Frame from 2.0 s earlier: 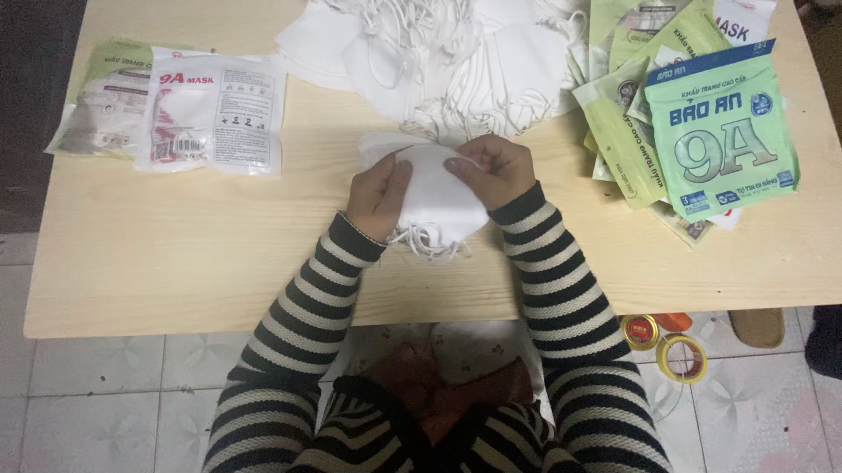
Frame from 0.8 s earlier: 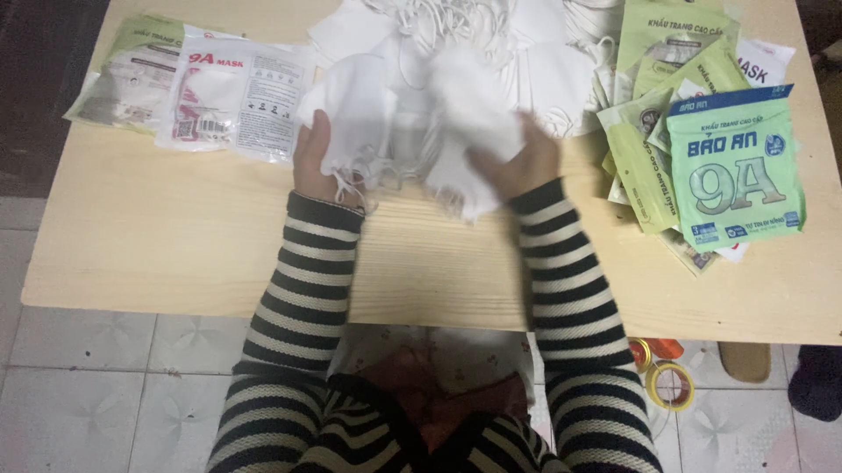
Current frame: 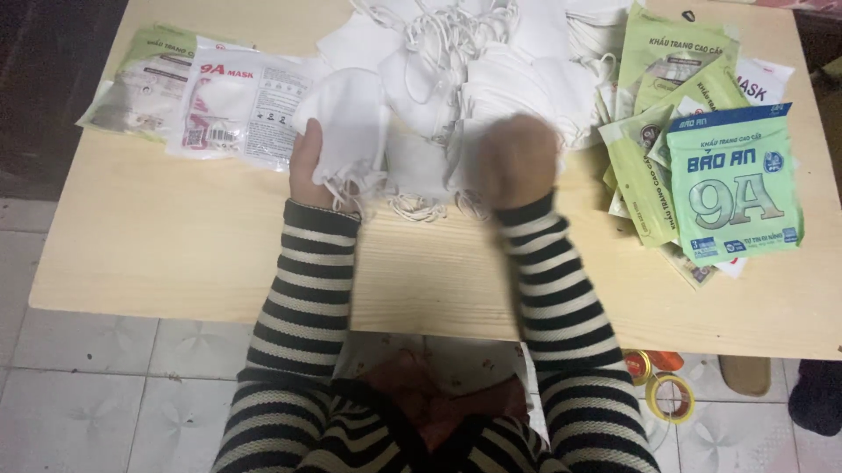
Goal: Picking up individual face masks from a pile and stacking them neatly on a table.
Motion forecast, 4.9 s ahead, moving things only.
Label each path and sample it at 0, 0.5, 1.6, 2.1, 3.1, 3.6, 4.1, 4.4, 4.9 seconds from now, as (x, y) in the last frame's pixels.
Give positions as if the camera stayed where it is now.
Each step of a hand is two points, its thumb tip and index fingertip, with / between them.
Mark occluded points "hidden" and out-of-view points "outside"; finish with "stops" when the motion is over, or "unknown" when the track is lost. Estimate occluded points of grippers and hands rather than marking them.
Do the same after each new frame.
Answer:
stack of white face masks: (347, 129) (382, 146) (436, 181) (439, 202) (446, 194) stops
white face mask: hidden (517, 156) (545, 132) (455, 197) (450, 191) stops
white face mask: hidden hidden hidden hidden (497, 150) (497, 150) (498, 151) (495, 153) (535, 143)
left hand: (309, 118)/(323, 107) (359, 125)/(350, 125) (401, 154)/(410, 146) (423, 164)/(432, 157) (420, 163)/(425, 154) (422, 165)/(430, 156) (424, 164)/(429, 154) (420, 163)/(428, 156) (416, 162)/(422, 153)
right hand: (491, 138)/(505, 125) (521, 161)/(542, 132) (570, 125)/(590, 115) (457, 177)/(466, 164) (510, 157)/(517, 147) (513, 155)/(516, 149) (504, 162)/(514, 147) (509, 156)/(515, 149) (577, 126)/(594, 122)

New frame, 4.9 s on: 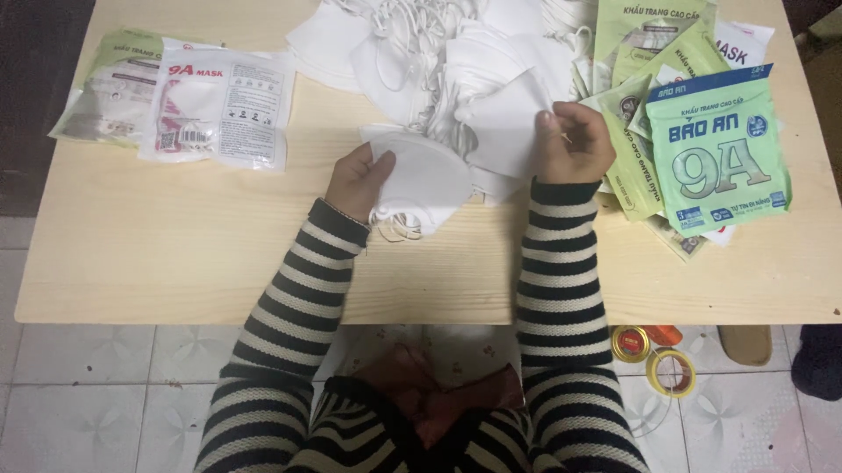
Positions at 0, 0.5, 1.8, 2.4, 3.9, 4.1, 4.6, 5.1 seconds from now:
white face mask: (508, 126) (456, 180) (434, 183) (425, 199) (424, 190) (425, 190) (421, 190) hidden
white face mask: hidden hidden hidden hidden (487, 149) (489, 148) (509, 124) (429, 190)
left hand: (391, 154)/(397, 144) (396, 151)/(402, 142) (399, 155)/(409, 148) (401, 157)/(415, 153) (398, 156)/(407, 153) (398, 157)/(405, 153) (391, 156)/(396, 152) (396, 154)/(405, 155)
right hand: (549, 105)/(565, 100) (471, 140)/(478, 130) (456, 156)/(461, 134) (437, 162)/(434, 158) (504, 148)/(519, 129) (505, 149)/(521, 134) (547, 115)/(558, 117) (443, 165)/(454, 164)

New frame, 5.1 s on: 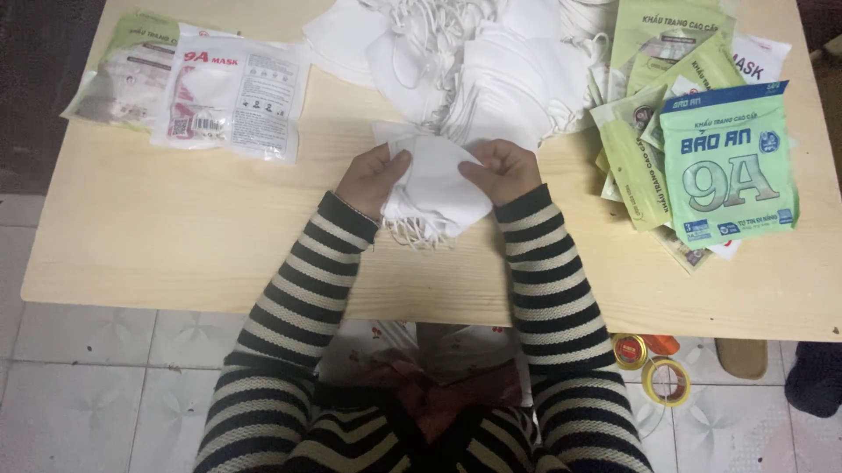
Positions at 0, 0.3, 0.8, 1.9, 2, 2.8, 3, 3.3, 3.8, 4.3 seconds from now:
stack of white face masks: (429, 192) (416, 168) (289, 124) (401, 164) (421, 178) (423, 184) (424, 187) (437, 193) (446, 181) (471, 181)
small stack of white face masks: (389, 133) (395, 144) (403, 160) hidden hidden hidden hidden hidden hidden hidden
white face mask: (441, 187) (421, 166) hidden hidden hidden hidden hidden hidden hidden hidden
white face mask: hidden hidden hidden hidden (494, 155) (493, 183) (456, 198) (443, 198) (444, 181) (466, 178)
white face mask: hidden hidden hidden hidden hidden hidden hidden hidden (497, 146) (569, 124)
left hand: (410, 149)/(418, 150) (388, 146)/(384, 149) (328, 107)/(387, 150) (390, 136)/(393, 127) (410, 154)/(417, 141) (413, 158)/(421, 150) (414, 157)/(423, 152) (431, 172)/(431, 150) (408, 156)/(399, 116) (439, 164)/(446, 146)
right hand: (456, 163)/(467, 162) (463, 148)/(461, 152) (409, 153)/(404, 123) (504, 141)/(509, 107) (497, 155)/(518, 130) (497, 162)/(525, 124) (456, 182)/(472, 144) (446, 182)/(461, 153) (509, 161)/(524, 143) (601, 125)/(621, 128)

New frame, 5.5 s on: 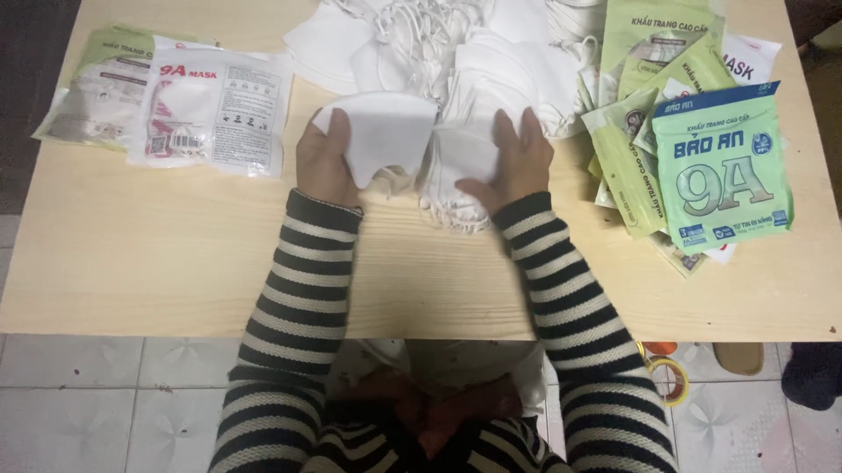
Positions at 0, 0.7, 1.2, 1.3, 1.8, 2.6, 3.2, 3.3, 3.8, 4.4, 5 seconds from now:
stack of white face masks: (463, 171) (458, 113) (451, 111) stops
white face mask: (384, 137) (419, 171) (423, 180) (423, 179) (422, 179) (399, 172) hidden hidden hidden hidden hidden
white face mask: hidden hidden (463, 130) (463, 130) (467, 128) (450, 170) (431, 174) (431, 175) (430, 176) (416, 177) hidden
white face mask: hidden hidden hidden hidden hidden hidden hidden (463, 121) (466, 126) (488, 131) (434, 172)
left hand: (343, 109)/(355, 109) (386, 136)/(393, 136) (397, 148)/(395, 171) (394, 147)/(410, 161) (397, 143)/(412, 156) (394, 144)/(409, 144) (398, 145)/(411, 145) (395, 142)/(409, 142) (393, 144)/(408, 148) (389, 143)/(400, 144) (403, 144)/(405, 139)
right hand: (453, 187)/(504, 112) (455, 128)/(499, 51) (487, 131)/(498, 107) (494, 127)/(498, 113) (495, 134)/(503, 123) (471, 136)/(471, 131) (476, 129)/(480, 130) (481, 127)/(494, 111) (491, 128)/(500, 124) (524, 114)/(530, 111) (454, 153)/(458, 150)

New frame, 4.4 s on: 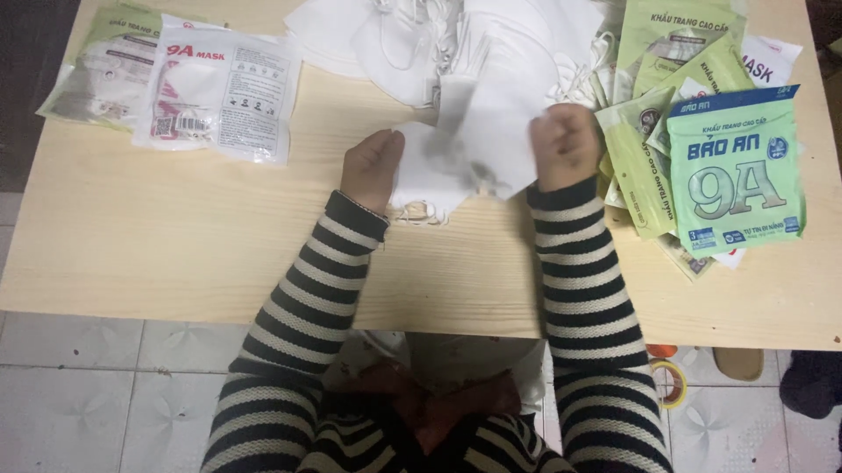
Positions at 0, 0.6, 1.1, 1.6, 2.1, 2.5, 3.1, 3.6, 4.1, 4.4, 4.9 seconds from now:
white face mask: (503, 129) (444, 170) (442, 170) (441, 170) hidden hidden hidden hidden hidden hidden hidden
white face mask: hidden hidden (479, 114) (516, 112) (460, 170) (449, 173) (442, 186) (459, 183) (452, 191) (448, 191) (460, 181)
left hand: (400, 138)/(411, 140) (415, 139)/(417, 135) (410, 139)/(419, 143) (406, 135)/(416, 142) (400, 143)/(410, 145) (409, 144)/(420, 145) (426, 145)/(426, 161) (419, 143)/(426, 153) (420, 147)/(433, 148) (438, 149)/(449, 149) (421, 141)/(435, 147)
right hand: (541, 112)/(547, 110) (465, 151)/(470, 147) (501, 138)/(506, 124) (568, 107)/(577, 107) (488, 139)/(498, 127) (480, 145)/(483, 138) (471, 145)/(474, 150) (473, 148)/(482, 134) (461, 158)/(467, 152) (456, 157)/(463, 152) (488, 142)/(488, 141)

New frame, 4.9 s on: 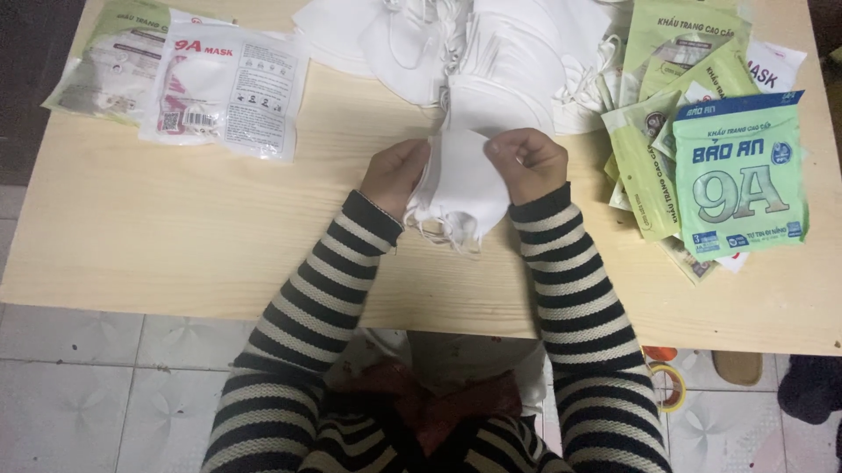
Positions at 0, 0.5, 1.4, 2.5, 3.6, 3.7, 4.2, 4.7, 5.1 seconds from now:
white face mask: hidden hidden (487, 115) (462, 175) (459, 178) (459, 178) (455, 177) hidden hidden
white face mask: hidden hidden hidden hidden (491, 117) (492, 117) (511, 121) (470, 171) (455, 173)
left hand: (428, 141)/(441, 148) (450, 159)/(448, 153) (432, 147)/(439, 149) (427, 139)/(434, 138) (428, 147)/(436, 148) (429, 147)/(437, 147) (427, 144)/(434, 146) (423, 144)/(431, 138) (426, 144)/(433, 130)
right hand: (494, 143)/(495, 142) (470, 155)/(477, 155) (500, 136)/(515, 109) (477, 162)/(489, 159) (515, 131)/(533, 112) (515, 130)/(532, 115) (544, 117)/(562, 110) (506, 168)/(504, 136) (487, 169)/(488, 148)

